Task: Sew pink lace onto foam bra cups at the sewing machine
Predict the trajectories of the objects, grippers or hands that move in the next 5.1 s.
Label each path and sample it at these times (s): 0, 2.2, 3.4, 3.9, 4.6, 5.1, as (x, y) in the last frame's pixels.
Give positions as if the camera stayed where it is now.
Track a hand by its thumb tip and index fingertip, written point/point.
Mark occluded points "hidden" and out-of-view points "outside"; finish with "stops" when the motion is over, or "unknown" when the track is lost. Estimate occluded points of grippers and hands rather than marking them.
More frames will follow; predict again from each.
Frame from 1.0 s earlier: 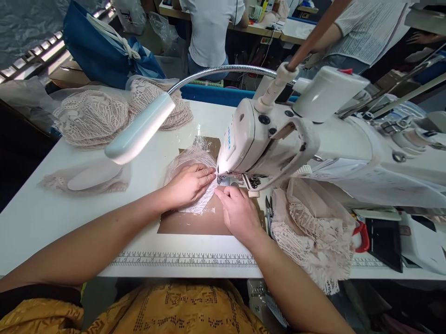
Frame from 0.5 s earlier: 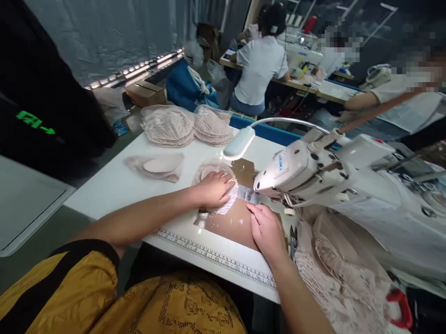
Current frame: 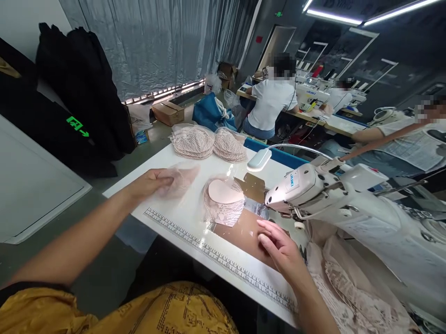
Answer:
foam bra cup with pink lace and mesh: (178, 180) (241, 274) (239, 265) (250, 253) (258, 265) (235, 257)
left hand: (179, 179)/(180, 182) (246, 235)/(251, 226) (247, 226)/(248, 230) (239, 250)/(244, 244) (224, 295)/(211, 298) (238, 258)/(247, 244)

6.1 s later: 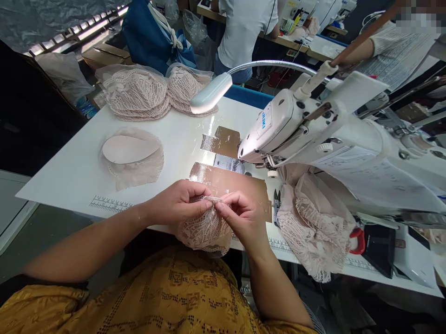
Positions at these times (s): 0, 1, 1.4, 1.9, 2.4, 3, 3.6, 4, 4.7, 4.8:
foam bra cup with pink lace and mesh: (205, 225) (178, 157) (208, 165) (211, 170) (211, 171) (213, 164) (212, 160) (209, 191) (210, 198) (210, 198)
left hand: (213, 204)/(211, 211) (174, 134)/(170, 139) (229, 180)/(226, 183) (233, 184)/(226, 190) (231, 175)/(229, 177) (231, 172)/(236, 170) (227, 167)/(232, 159) (212, 193)/(222, 199) (225, 186)/(231, 173) (225, 185)/(231, 173)
right hand: (216, 204)/(220, 207) (257, 199)/(253, 197) (251, 184)/(241, 183) (240, 188)/(230, 181) (241, 185)/(232, 178) (242, 183)/(232, 172) (245, 186)/(232, 175) (246, 184)/(234, 179) (242, 186)/(232, 177) (242, 186)/(233, 178)

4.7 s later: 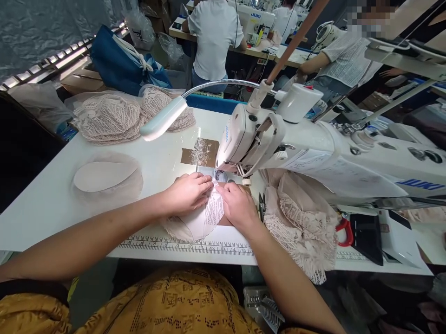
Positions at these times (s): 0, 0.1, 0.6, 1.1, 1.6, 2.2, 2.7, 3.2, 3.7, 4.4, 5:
foam bra cup with pink lace and mesh: (194, 212) (195, 212) (191, 202) (184, 195) (185, 195) (183, 195) (183, 194) (184, 194) (186, 184) (187, 174) (188, 167)
left hand: (208, 198)/(213, 184) (208, 198)/(214, 184) (203, 192)/(216, 181) (206, 198)/(200, 201) (203, 202)/(208, 203) (204, 205)/(212, 205) (205, 205)/(215, 205) (204, 202)/(214, 198) (203, 192)/(216, 187) (205, 189)/(216, 187) (204, 178)/(216, 176)
right hand: (225, 195)/(216, 188) (225, 195)/(216, 188) (224, 193)/(216, 187) (231, 195)/(220, 190) (225, 220)/(212, 212) (225, 219)/(212, 210) (230, 214)/(215, 203) (230, 214)/(216, 206) (227, 203)/(217, 199) (226, 196)/(216, 187) (227, 193)/(216, 182)

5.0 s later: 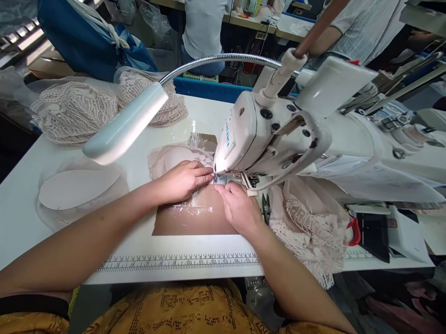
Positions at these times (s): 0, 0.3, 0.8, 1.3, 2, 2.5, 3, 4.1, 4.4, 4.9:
foam bra cup with pink lace and mesh: (181, 169) (181, 169) (186, 204) (185, 203) (187, 194) (188, 184) (188, 180) (189, 179) (187, 178) (185, 177)
left hand: (200, 182)/(214, 177) (199, 181)/(210, 173) (201, 197)/(201, 191) (205, 201)/(214, 192) (203, 195)/(216, 188) (205, 187)/(215, 183) (209, 195)/(216, 188) (205, 200)/(214, 193) (207, 200)/(216, 188) (207, 199)/(216, 188)
right hand: (228, 197)/(214, 184) (227, 196)/(214, 184) (227, 195)/(217, 186) (225, 197)/(214, 189) (225, 195)/(214, 184) (224, 195)/(214, 185) (223, 196)/(214, 190) (223, 196)/(212, 189) (224, 195)/(214, 186) (223, 200)/(212, 194)

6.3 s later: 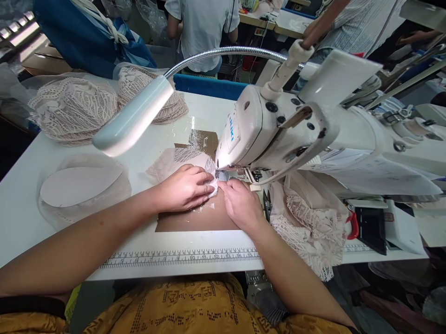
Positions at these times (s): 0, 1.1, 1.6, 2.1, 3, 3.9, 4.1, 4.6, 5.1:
foam bra cup with pink lace and mesh: (83, 189) (83, 189) (83, 189) (79, 204) (199, 228) (196, 218) (195, 215) (188, 199) (184, 199)
foam bra cup with pink lace and mesh: (183, 172) (177, 161) (163, 156) (162, 152) stops
left hand: (209, 198)/(215, 191) (203, 177)/(210, 171) (188, 163)/(194, 154) (78, 188)/(66, 186) (199, 182)/(205, 179) (209, 198)/(215, 179) (209, 196)/(216, 179) (204, 188)/(213, 182) (211, 198)/(211, 194)
right hand: (228, 191)/(217, 182) (223, 193)/(215, 185) (222, 193)/(214, 186) (222, 195)/(214, 187) (217, 204)/(217, 210) (220, 194)/(215, 183) (220, 192)/(216, 180) (230, 191)/(219, 183) (228, 195)/(214, 190)

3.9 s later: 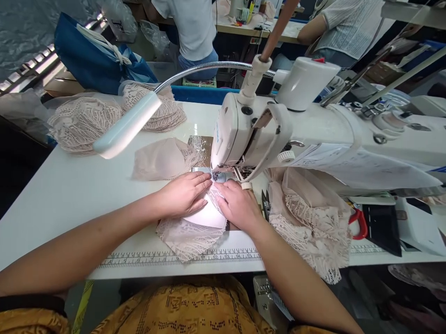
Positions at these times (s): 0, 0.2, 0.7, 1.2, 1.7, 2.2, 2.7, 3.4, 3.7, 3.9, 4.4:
foam bra cup with pink lace and mesh: (195, 219) (194, 216) (187, 201) (183, 201) (183, 197) (185, 196) (187, 193) (190, 182) stops
left hand: (207, 200)/(212, 182) (207, 198)/(214, 181) (201, 190)/(211, 184) (208, 199)/(208, 195) (206, 194)/(209, 188) (208, 200)/(217, 193) (208, 197)/(216, 187) (208, 191)/(216, 184) (207, 191)/(214, 179) (206, 189)/(212, 176) (203, 205)/(211, 191)
right hand: (218, 196)/(213, 185) (218, 193)/(215, 182) (227, 192)/(216, 185) (226, 196)/(213, 192) (226, 192)/(213, 185) (227, 193)/(215, 184) (224, 192)/(213, 184) (224, 193)/(214, 185) (224, 193)/(213, 185) (225, 192)/(212, 183) (227, 195)/(213, 188)

